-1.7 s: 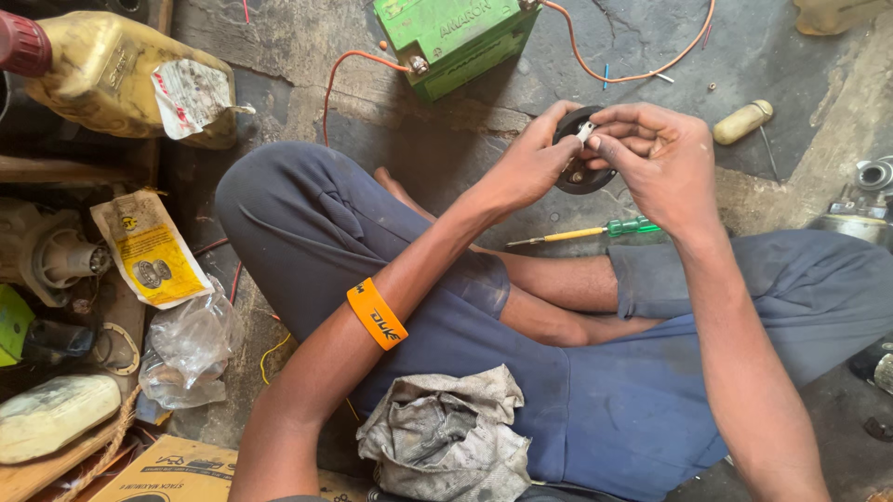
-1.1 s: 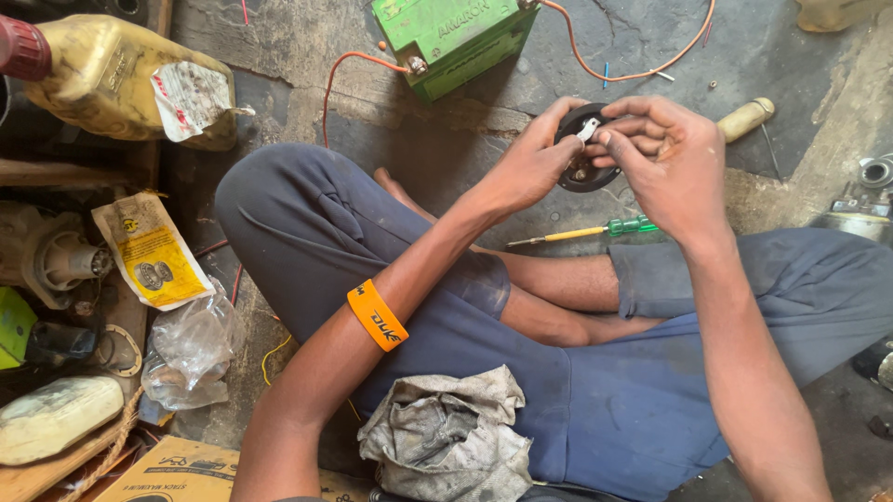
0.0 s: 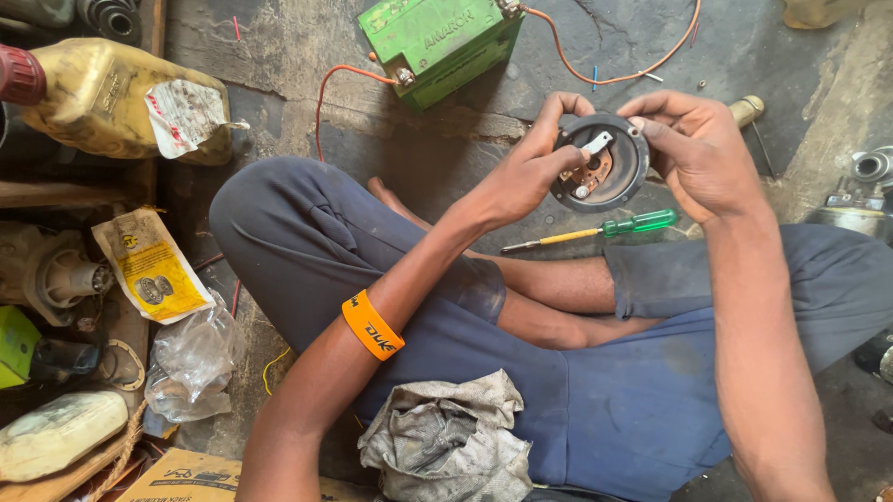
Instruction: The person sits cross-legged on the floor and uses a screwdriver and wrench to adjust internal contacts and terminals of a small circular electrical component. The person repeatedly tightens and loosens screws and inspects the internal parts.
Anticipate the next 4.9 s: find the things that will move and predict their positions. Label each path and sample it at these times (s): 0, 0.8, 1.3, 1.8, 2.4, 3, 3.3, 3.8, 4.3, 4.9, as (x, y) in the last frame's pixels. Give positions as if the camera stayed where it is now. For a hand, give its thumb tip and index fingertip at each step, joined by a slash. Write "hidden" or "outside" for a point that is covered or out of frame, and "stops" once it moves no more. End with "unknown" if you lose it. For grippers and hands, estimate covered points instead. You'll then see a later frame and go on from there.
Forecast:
left hand: (582, 157)/(588, 124) (587, 164)/(594, 128) (587, 165)/(596, 130) (588, 161)/(601, 125) (583, 158)/(600, 130) (585, 152)/(598, 134) (587, 151)/(596, 134) (594, 150)/(596, 140) stops
right hand: (640, 123)/(627, 111) (632, 129)/(620, 117) (629, 130)/(617, 119) (632, 130)/(620, 121) (633, 130)/(619, 121) (625, 136)/(614, 123) (622, 138)/(611, 125) (618, 141)/(610, 128) stops

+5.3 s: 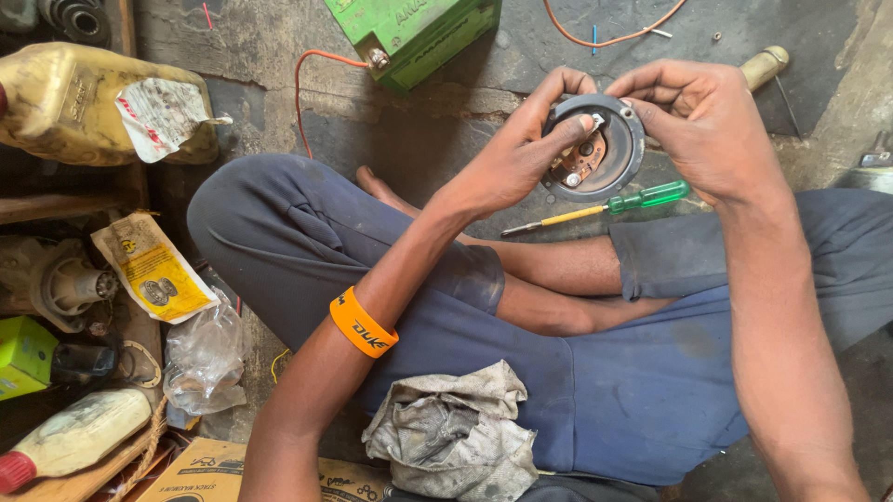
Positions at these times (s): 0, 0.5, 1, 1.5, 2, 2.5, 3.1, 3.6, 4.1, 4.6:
round black horn housing: (592, 146) (587, 146) (583, 140) (570, 141) (566, 142) (567, 144) (576, 136) (581, 133) (587, 136) (598, 142)
left hand: (593, 123)/(597, 108) (585, 114)/(592, 99) (575, 110)/(591, 103) (566, 110)/(584, 103) (568, 111)/(584, 106) (570, 112)/(583, 107) (576, 106)/(583, 92) (577, 107)/(580, 94) (586, 107)/(586, 93) (595, 118)/(598, 99)
right hand: (621, 108)/(608, 91) (623, 106)/(612, 92) (659, 93)/(637, 89) (608, 135)/(582, 124) (611, 136)/(579, 128) (608, 148)/(579, 135) (605, 149)/(584, 128) (631, 119)/(598, 103) (657, 87)/(627, 93) (699, 72)/(642, 80)

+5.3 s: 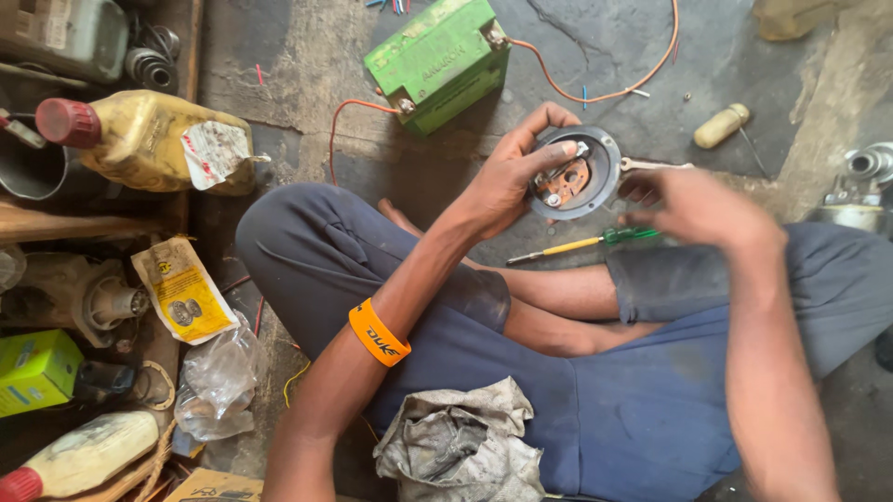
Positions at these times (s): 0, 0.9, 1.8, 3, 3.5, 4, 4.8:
round black horn housing: (572, 173) (528, 157) (443, 227) (478, 206) (494, 198) (489, 198) (511, 226)
green and yellow screwdriver: (589, 241) (594, 225) (677, 274) (658, 275) (638, 245) (666, 268) (668, 252)
left hand: (570, 149)/(575, 138) (520, 129)/(549, 109) (424, 193)/(479, 172) (472, 170)/(515, 153) (485, 164)/(524, 154) (482, 165)/(528, 153) (515, 204)/(559, 176)
right hand: (628, 220)/(622, 188) (628, 238)/(618, 206) (722, 319)/(730, 267) (707, 311)/(705, 270) (687, 280)/(664, 277) (690, 299)/(720, 279) (686, 284)/(697, 263)

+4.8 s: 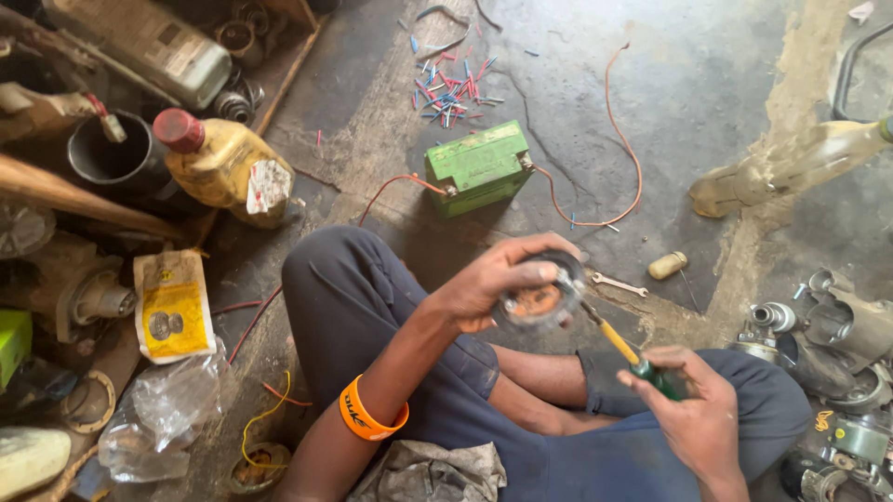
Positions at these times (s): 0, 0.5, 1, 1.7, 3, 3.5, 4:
round black horn housing: (539, 291) (560, 328) (557, 322) (547, 317) (522, 281) (529, 278) (558, 304)
green and yellow screwdriver: (627, 350) (646, 364) (642, 367) (640, 356) (666, 382) (640, 380) (651, 368)
left hand: (550, 273)/(576, 264) (577, 312)/(604, 292) (572, 305)/(601, 285) (557, 296)/(581, 278) (529, 253)/(562, 255) (534, 250)/(565, 251) (565, 281)/(583, 275)
right hand: (635, 382)/(644, 365) (633, 353)/(624, 335) (640, 355)/(627, 344) (626, 361)/(631, 332) (694, 438)/(698, 392) (684, 414)/(637, 425) (664, 412)/(656, 391)

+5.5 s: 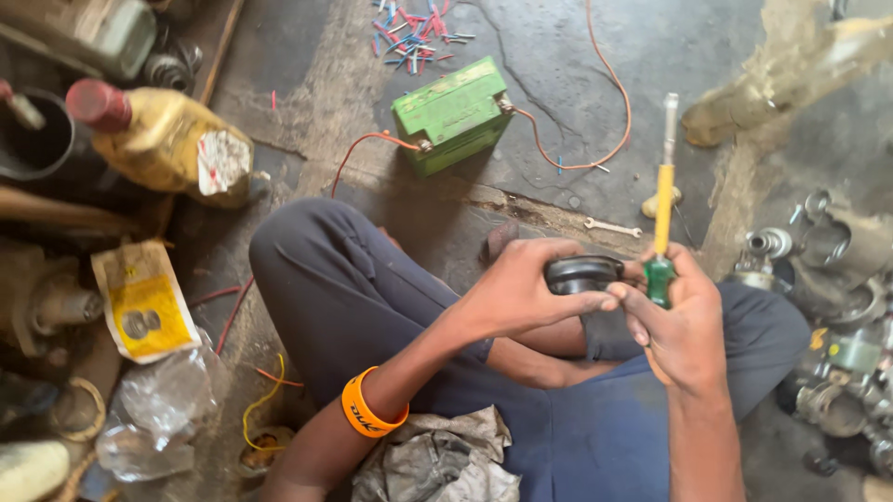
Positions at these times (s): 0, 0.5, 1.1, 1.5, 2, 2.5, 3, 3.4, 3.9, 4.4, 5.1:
round black horn housing: (582, 275) (567, 275) (534, 258) (534, 262) (536, 266) (535, 276) (536, 260) stops
green and yellow screwdriver: (663, 212) (616, 278) (632, 317) (633, 317) (634, 320) (610, 316) (611, 302) (600, 321) (615, 306) (604, 301) (612, 322)
left hand: (600, 305)/(583, 275) (587, 300)/(589, 282) (555, 256)/(548, 259) (554, 261)/(548, 263) (557, 272)/(544, 277) (547, 289)/(534, 278) (551, 269)/(536, 251) (551, 268)/(538, 255) (554, 265)/(539, 258) (552, 262)/(540, 249) (552, 266)/(538, 257)
right hand: (618, 289)/(642, 261) (623, 327)/(625, 305) (649, 350)/(650, 320) (652, 351)/(650, 321) (653, 352)/(647, 322) (644, 363)/(624, 316) (639, 347)/(625, 304) (627, 341)/(606, 328) (641, 336)/(643, 311) (632, 341)/(620, 297) (643, 325)/(617, 330)

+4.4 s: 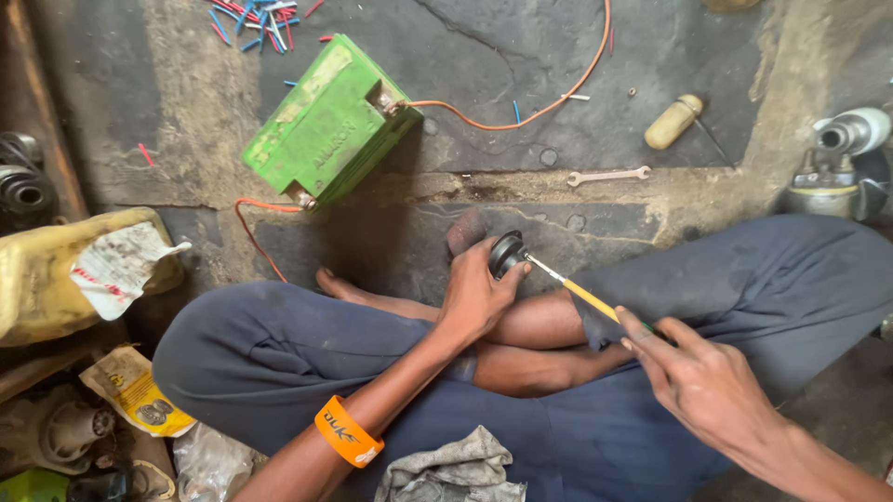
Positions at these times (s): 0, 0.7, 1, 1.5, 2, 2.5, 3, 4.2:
round black horn housing: (507, 254) (507, 258) (513, 262) (507, 266) (569, 347) (560, 462) (546, 418) (527, 360)
green and yellow screwdriver: (597, 304) (616, 315) (601, 321) (603, 334) (649, 389) (662, 415) (659, 425) (635, 402)
left hand: (525, 264)/(511, 243) (526, 268)/(511, 251) (536, 271)/(510, 247) (527, 280)/(511, 263) (571, 370)/(572, 340) (561, 468)/(555, 456) (565, 438)/(551, 421) (544, 376)/(531, 341)
right hand: (637, 351)/(616, 300) (653, 323)/(625, 320) (620, 365)/(625, 354) (631, 354)/(613, 365) (655, 433)/(680, 411) (657, 447)/(690, 438) (659, 461)/(690, 451) (680, 435)/(643, 454)

